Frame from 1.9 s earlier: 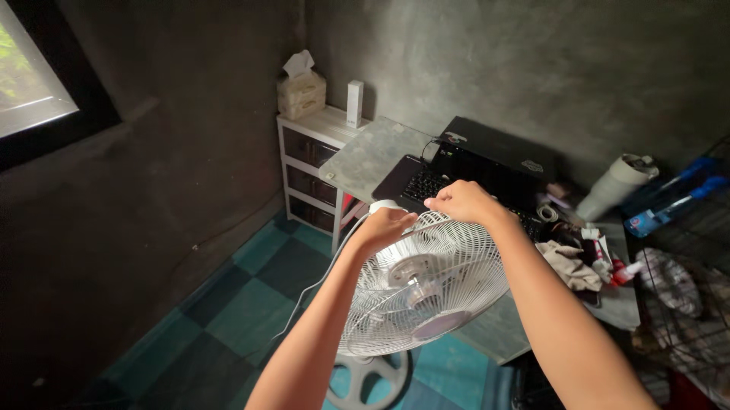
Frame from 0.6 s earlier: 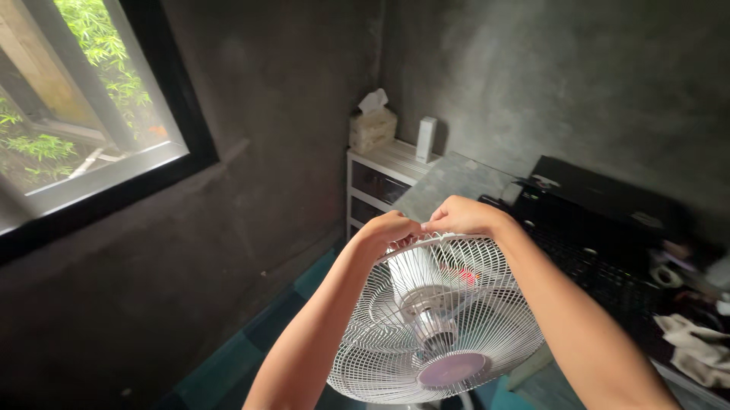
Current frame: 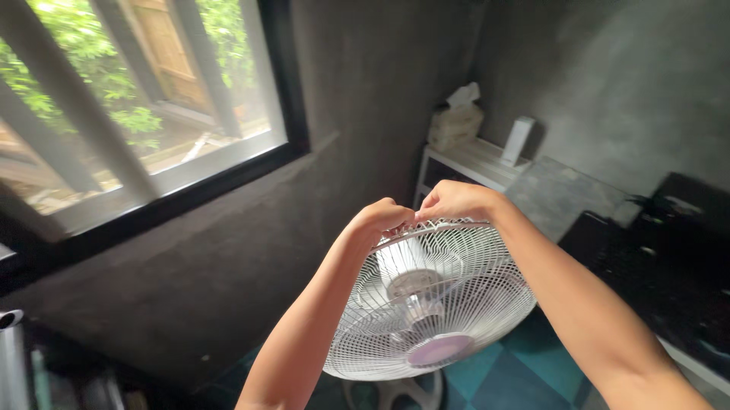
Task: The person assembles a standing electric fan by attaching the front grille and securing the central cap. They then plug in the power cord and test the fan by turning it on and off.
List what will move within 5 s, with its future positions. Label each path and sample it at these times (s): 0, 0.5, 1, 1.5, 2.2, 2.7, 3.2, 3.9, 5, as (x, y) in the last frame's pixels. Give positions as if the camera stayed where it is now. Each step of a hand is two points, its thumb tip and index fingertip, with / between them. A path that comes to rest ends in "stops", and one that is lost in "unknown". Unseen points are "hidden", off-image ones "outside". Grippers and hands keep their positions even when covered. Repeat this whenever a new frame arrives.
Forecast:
white standing electric fan: (422, 302) (351, 267) (337, 253) (343, 248) (360, 230) (360, 232) (363, 245) (364, 248) (353, 243)
left hand: (410, 221)/(401, 227) (333, 200)/(325, 212) (331, 185)/(315, 186) (308, 183)/(288, 184) (313, 195)/(298, 191) (308, 207)/(286, 197) (291, 241)/(277, 237) (298, 257)/(249, 275) (306, 260)/(278, 303)
right hand: (418, 217)/(424, 220) (337, 192)/(342, 193) (335, 153)/(342, 166) (339, 177)/(346, 162) (356, 167)/(358, 160) (367, 160)/(364, 151) (398, 170)/(390, 168) (414, 175)/(411, 166) (413, 167)/(406, 177)

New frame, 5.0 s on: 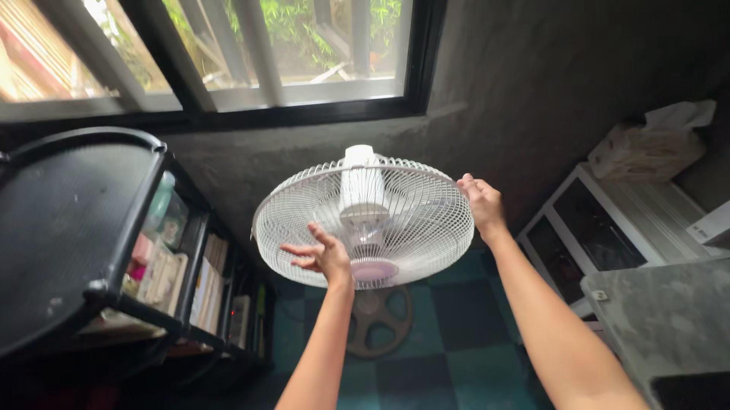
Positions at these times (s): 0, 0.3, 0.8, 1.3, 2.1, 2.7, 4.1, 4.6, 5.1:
white standing electric fan: (365, 228) (371, 224) (404, 200) (404, 191) (398, 182) (412, 187) (373, 171) stops
left hand: (312, 224)/(281, 247) (303, 226)/(274, 248) (431, 153)/(364, 158) (425, 146)/(371, 138) (394, 171)/(343, 189) (372, 203)/(339, 234) (361, 188)/(334, 117) (360, 193)/(334, 118) (342, 202)/(318, 123)
right hand: (467, 177)/(459, 184) (449, 163)/(433, 178) (423, 146)/(401, 173) (400, 152)/(387, 155) (411, 141)/(396, 165) (466, 168)/(427, 134) (385, 182)/(400, 116) (383, 183)/(398, 116) (407, 186)/(422, 114)

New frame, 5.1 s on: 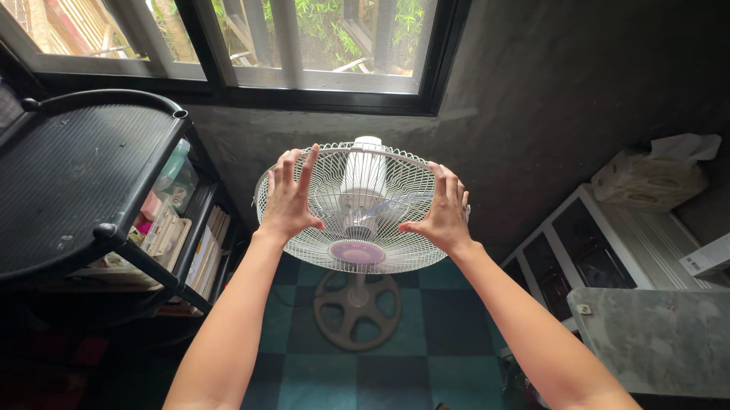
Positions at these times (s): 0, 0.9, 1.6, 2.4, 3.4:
white standing electric fan: (362, 213) (362, 220) (362, 209) (341, 236) (341, 270)
left hand: (326, 229)/(317, 147) (362, 229)/(326, 148) (371, 221)/(337, 151) (313, 205)/(310, 189) outside/(543, 408)
right hand: (397, 232)/(431, 163) (382, 227)/(425, 159) (376, 221)/(421, 161) (404, 218)/(422, 194) outside

